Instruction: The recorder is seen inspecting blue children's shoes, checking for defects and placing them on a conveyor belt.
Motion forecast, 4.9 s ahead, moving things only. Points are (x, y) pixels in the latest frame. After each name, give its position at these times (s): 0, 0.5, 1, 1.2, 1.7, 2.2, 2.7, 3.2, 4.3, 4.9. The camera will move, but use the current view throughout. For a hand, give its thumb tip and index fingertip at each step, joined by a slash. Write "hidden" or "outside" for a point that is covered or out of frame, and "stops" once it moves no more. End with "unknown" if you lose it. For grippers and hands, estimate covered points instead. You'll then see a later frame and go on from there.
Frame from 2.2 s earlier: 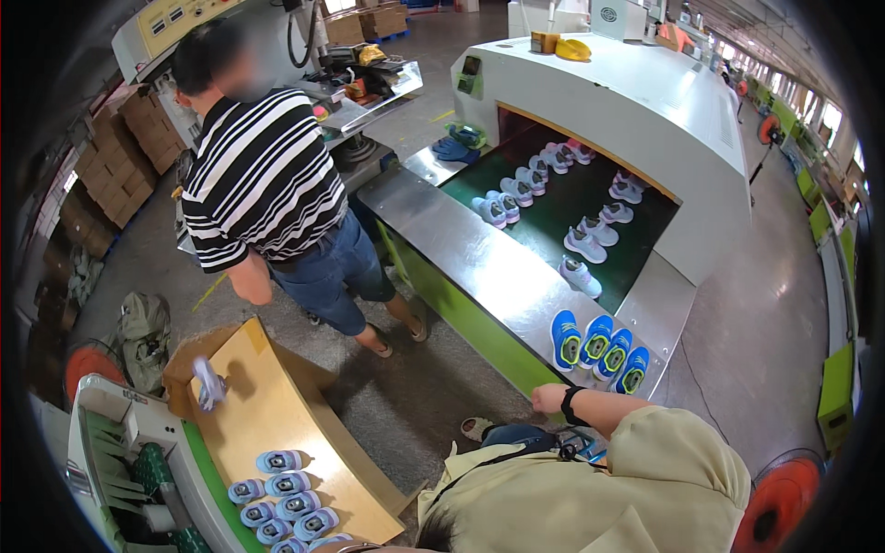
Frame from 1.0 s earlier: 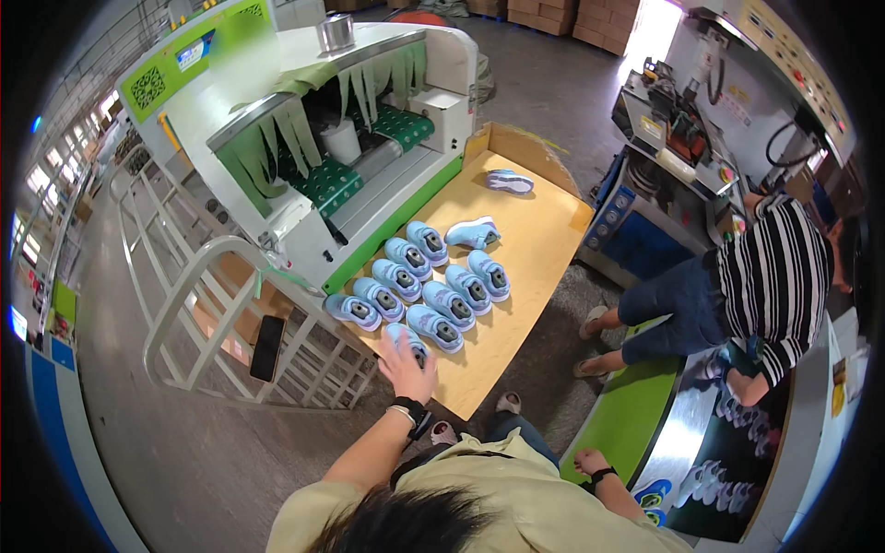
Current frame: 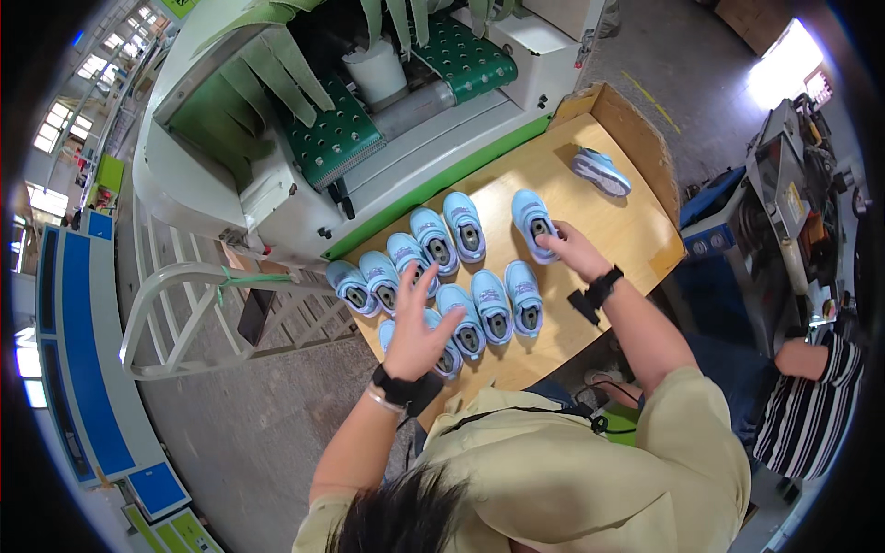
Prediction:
light blue child's shoe: (534, 225) (307, 107) (318, 90) (318, 90) (318, 90) (318, 90) (318, 90) hidden hidden hidden
light blue child's shoe: (523, 297) (524, 286) (443, 32) (443, 21) (443, 21) (443, 21) (443, 21) (443, 21) hidden hidden
light blue child's shoe: (602, 171) (602, 171) (602, 171) (602, 171) (602, 171) (589, 166) (608, 266) (593, 251) (553, 290) (553, 290)
light blue child's shoe: hidden hidden (710, 248) (710, 248) (594, 210) (523, 299) stops
left hand: (461, 316)/(431, 269) (339, 129)/(290, 112) (419, 287)/(408, 254) (404, 339)/(392, 315) (413, 348)/(403, 325) (406, 361)/(397, 340) (433, 355)/(414, 326) (446, 345)/(428, 322) (448, 349)/(430, 327) (453, 338)/(425, 303)
right hand: (535, 237)/(541, 222) (526, 315)/(537, 271) (457, 78)/(451, 34) (471, 158)/(461, 121) (588, 225)/(596, 201) (590, 195)/(608, 174) (632, 268)/(628, 254) (581, 253)/(588, 237) (571, 222)/(582, 196) (521, 154)/(545, 159)

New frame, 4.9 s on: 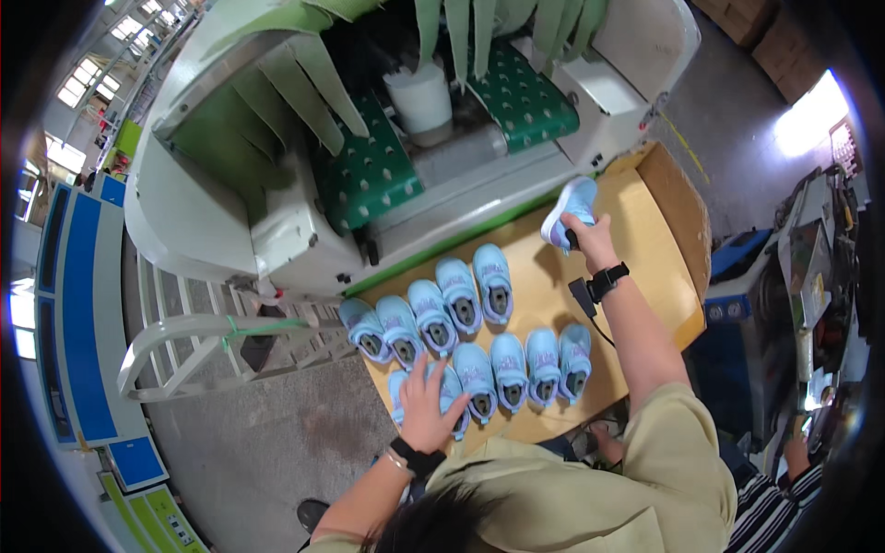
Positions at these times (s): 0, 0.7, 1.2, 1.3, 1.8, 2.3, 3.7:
light blue child's shoe: (574, 362) (579, 351) (517, 67) (509, 70) (519, 68) (519, 68) hidden
light blue child's shoe: (568, 212) (353, 143) (352, 135) stops
light blue child's shoe: hidden hidden hidden hidden hidden (728, 355) (621, 210)
left hand: (466, 398)/(442, 360) (376, 146)/(327, 143) (460, 407)/(447, 372) (464, 414)/(449, 382) (452, 400)/(443, 376) (448, 395)/(438, 372) (457, 409)/(445, 384)
right hand: (563, 210)/(585, 215) (570, 374)/(594, 338) (529, 104)/(538, 58) (522, 110)/(530, 64) (570, 349)/(582, 314) (555, 385)/(579, 341) (632, 226)/(653, 195)

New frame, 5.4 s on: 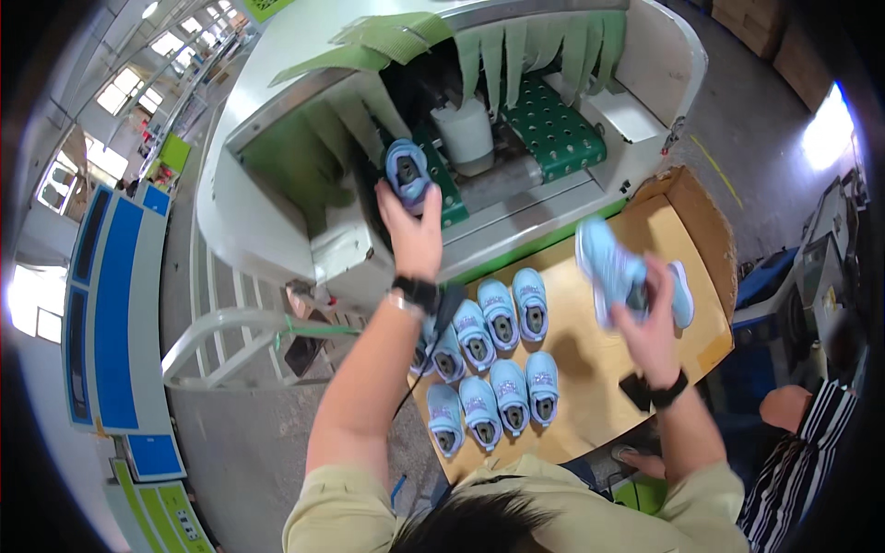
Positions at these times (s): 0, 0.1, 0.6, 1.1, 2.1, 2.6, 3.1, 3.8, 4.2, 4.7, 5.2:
light blue child's shoe: (611, 270) (602, 164) (527, 99) (527, 99) (527, 99) hidden hidden hidden hidden hidden hidden
light blue child's shoe: (679, 293) (679, 293) (671, 268) (568, 394) (397, 178) (397, 178) (397, 178) (397, 178) (397, 178) hidden hidden
light blue child's shoe: (542, 387) (542, 387) (542, 387) (547, 330) (539, 117) (544, 140) (544, 140) (544, 140) (544, 140) hidden hidden
left hand: (436, 197)/(385, 183) (458, 258)/(415, 223) (433, 410)/(427, 387) (538, 424)/(549, 368) (454, 304)/(431, 270) (536, 387)/(538, 362) (547, 455)/(554, 448) (550, 462)/(549, 452) (547, 476)/(554, 467) (536, 435)/(536, 428) (535, 472)/(539, 463)
right hand: (614, 308)/(642, 261) (603, 212)/(632, 164) (657, 266)/(681, 242) (592, 391)/(575, 357) (555, 148)/(563, 102) (490, 303)/(491, 279) (470, 418)/(462, 400) (472, 426)/(454, 411) (472, 413)/(455, 397) (459, 432)/(444, 418) (466, 430)/(460, 417)

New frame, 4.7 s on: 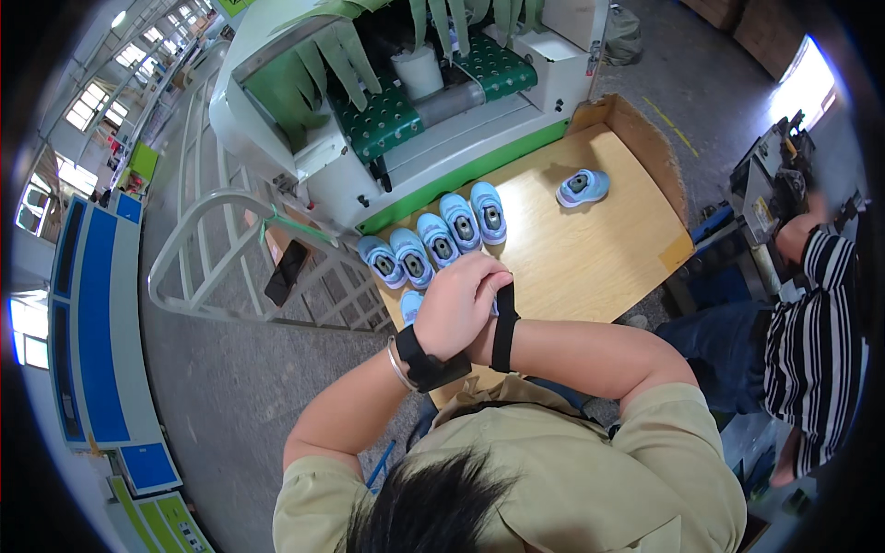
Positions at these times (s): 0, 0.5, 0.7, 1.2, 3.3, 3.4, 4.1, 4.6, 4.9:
light blue child's shoe: (582, 187) (582, 187) (582, 187) (582, 187) (567, 183) (566, 184) (520, 219) stops
light blue child's shoe: hidden hidden hidden (633, 171) (633, 171) (633, 171) (576, 195) (546, 271) (509, 286)
left hand: (502, 279)/(501, 274) (508, 316)/(510, 308) (511, 325)/(516, 311) (514, 347)/(526, 319) (446, 306)/(426, 262) (444, 306)/(426, 263) (480, 304)/(471, 273) (472, 327)/(460, 296) (471, 327)/(460, 293)
right hand: (434, 323)/(417, 311) (439, 321)/(433, 311) (445, 316)/(445, 308) (435, 298)/(439, 289) (556, 176)/(575, 172) (557, 178)/(574, 176) (577, 225)/(592, 204) (545, 302)/(562, 273) (520, 291)/(529, 269)

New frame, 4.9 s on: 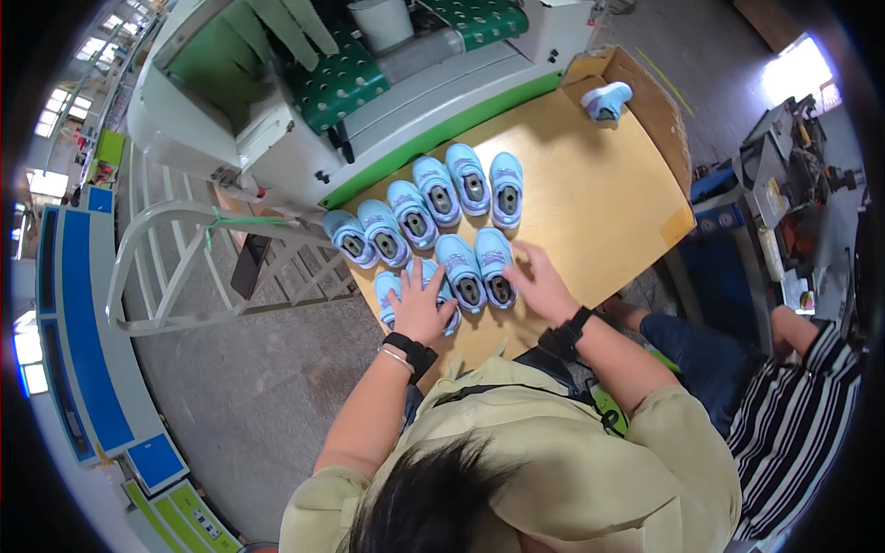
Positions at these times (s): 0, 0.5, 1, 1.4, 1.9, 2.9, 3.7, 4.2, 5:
light blue child's shoe: (506, 188) (506, 188) (506, 188) (506, 188) (512, 181) outside outside hidden hidden
light blue child's shoe: (606, 101) (606, 101) (602, 101) (440, 153) (322, 48) (315, 40) (315, 40) hidden hidden
light blue child's shoe: hidden hidden hidden hidden hidden (502, 162) (520, 209) (534, 257) (531, 267)
left hand: (453, 305)/(439, 268) (454, 311)/(440, 275) (459, 320)/(442, 284) (462, 206)/(411, 166) (343, 50)/(304, 56) (457, 311)/(438, 272) (457, 301)/(440, 263) (455, 281)/(440, 254) (432, 305)/(446, 267)
right hand: (506, 269)/(516, 241) (569, 157)/(582, 143) (595, 100)/(615, 116) (500, 199)/(497, 166) (514, 209)/(531, 174) (559, 158)/(575, 135) (548, 219)/(544, 190) (535, 277)/(541, 243) (551, 440)/(562, 433)

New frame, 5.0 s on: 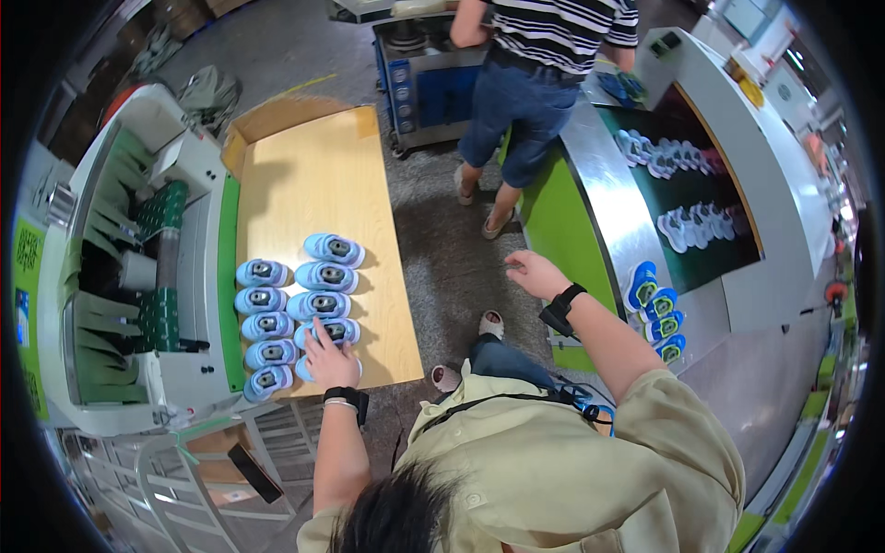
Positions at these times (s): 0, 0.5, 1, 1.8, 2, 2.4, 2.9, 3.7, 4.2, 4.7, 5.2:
light blue child's shoe: hidden hidden hidden hidden hidden hidden hidden (247, 209) (247, 209) (246, 214) (224, 266)
left hand: (346, 346)/(312, 319) (367, 340)/(348, 316) (453, 353)/(447, 336) (471, 327)/(474, 303) (471, 324)/(474, 300) (469, 316)/(469, 294) (463, 302)/(458, 283) (362, 357)/(361, 353) (355, 329)/(327, 315) (359, 338)/(335, 326) (226, 276)/(213, 276)
right hand: (512, 275)/(512, 264) (442, 345)/(429, 337) (404, 403)/(388, 403) (417, 359)/(407, 354) (419, 378)/(410, 371) (431, 389)/(408, 384) (430, 412)/(382, 379) (515, 296)/(508, 280) (440, 262)/(432, 250) (272, 204)/(256, 195) (253, 265)/(227, 256)

